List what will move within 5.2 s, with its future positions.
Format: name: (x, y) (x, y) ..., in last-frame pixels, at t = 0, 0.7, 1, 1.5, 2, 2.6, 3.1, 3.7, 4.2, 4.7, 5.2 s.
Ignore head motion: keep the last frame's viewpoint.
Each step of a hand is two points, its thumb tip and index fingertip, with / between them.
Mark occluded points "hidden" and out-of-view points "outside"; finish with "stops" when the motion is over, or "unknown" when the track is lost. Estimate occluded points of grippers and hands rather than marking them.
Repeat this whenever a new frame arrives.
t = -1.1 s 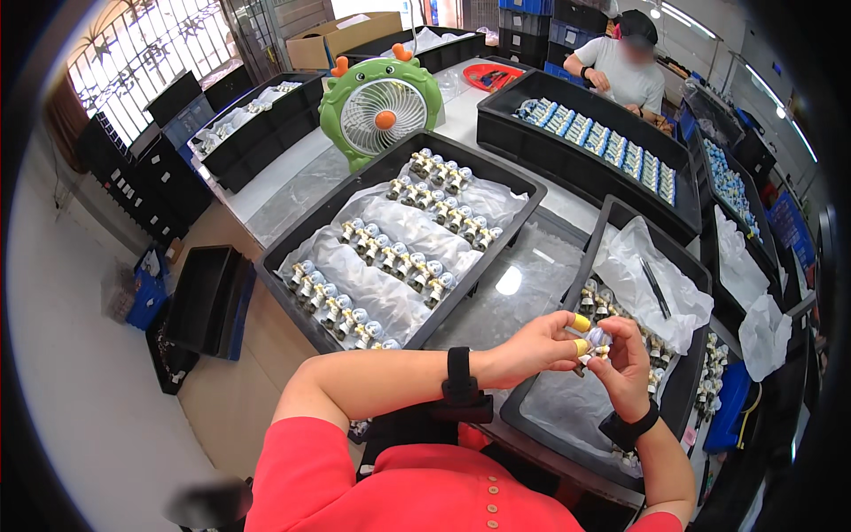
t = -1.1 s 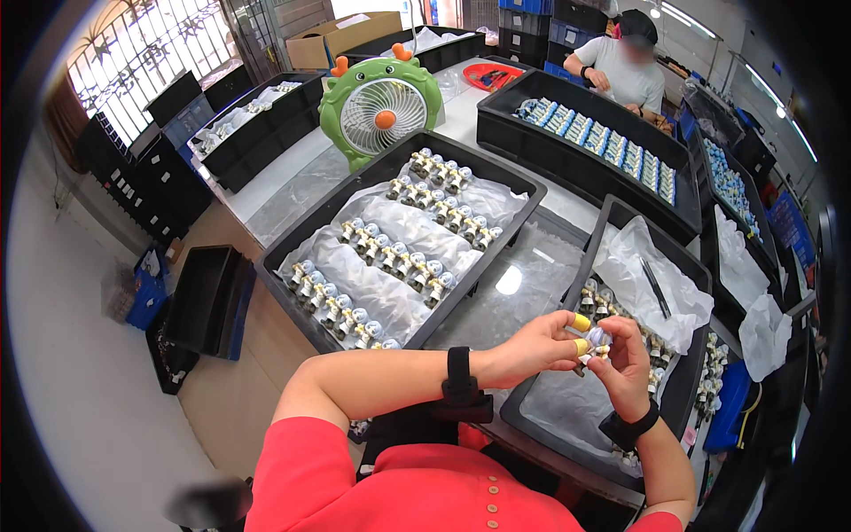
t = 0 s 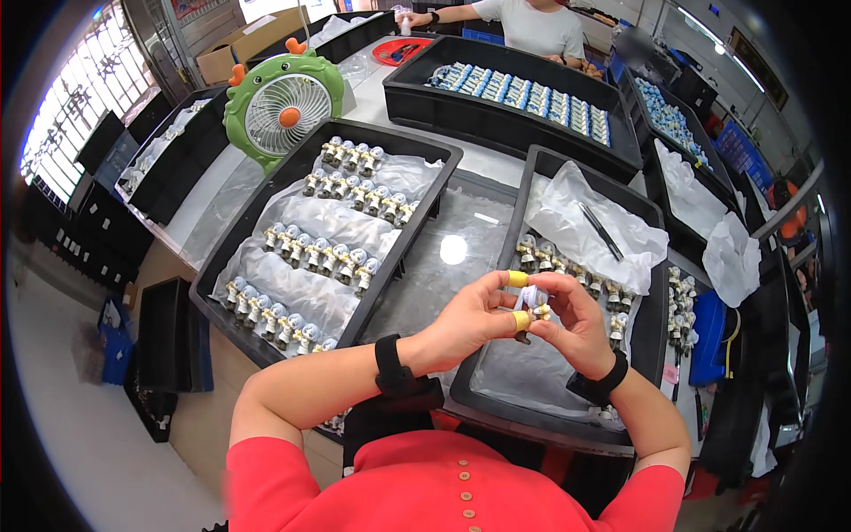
left hand: (524, 315)/(529, 283) (528, 311)/(530, 281) (526, 308)/(537, 279) (519, 304)/(539, 276) (513, 290)/(541, 281) (511, 288)/(540, 288) (508, 285)/(539, 285) (508, 284)/(524, 265) (510, 284)/(529, 287) (511, 280)/(548, 294) (510, 277)/(545, 286)
right hand: (530, 331)/(536, 279) (517, 342)/(531, 275) (516, 345)/(539, 267) (516, 347)/(543, 263) (515, 350)/(543, 262) (513, 352)/(534, 283) (516, 347)/(535, 276) (522, 343)/(541, 273) (523, 342)/(547, 277) (515, 348)/(547, 266) (514, 349)/(549, 266)

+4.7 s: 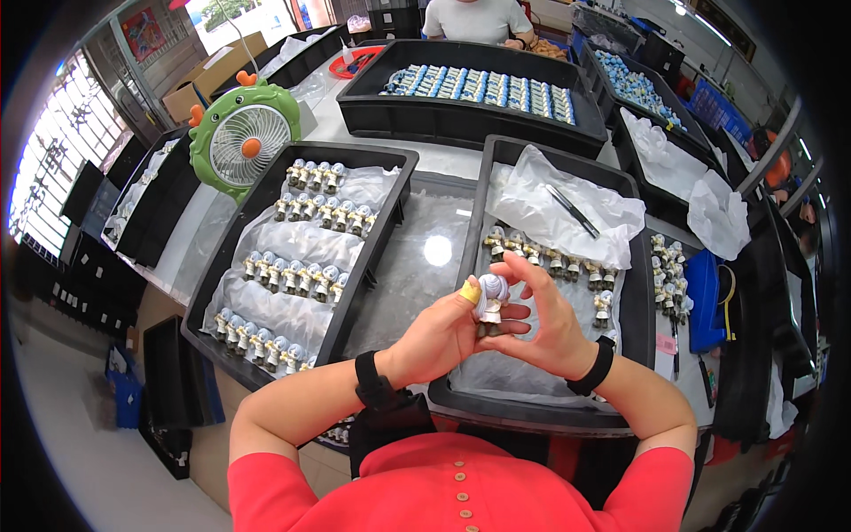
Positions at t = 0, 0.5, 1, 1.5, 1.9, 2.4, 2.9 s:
left hand: (473, 276)/(517, 285) (471, 274)/(513, 277) (474, 275)/(512, 273) (472, 274)/(510, 281) (471, 275)/(505, 280) (492, 315)/(493, 270) (501, 320)/(496, 273)
right hand: (489, 344)/(505, 257) (490, 345)/(509, 256) (490, 347)/(507, 255) (489, 346)/(502, 269) (491, 347)/(505, 271) (498, 326)/(507, 266) (499, 319)/(502, 266)

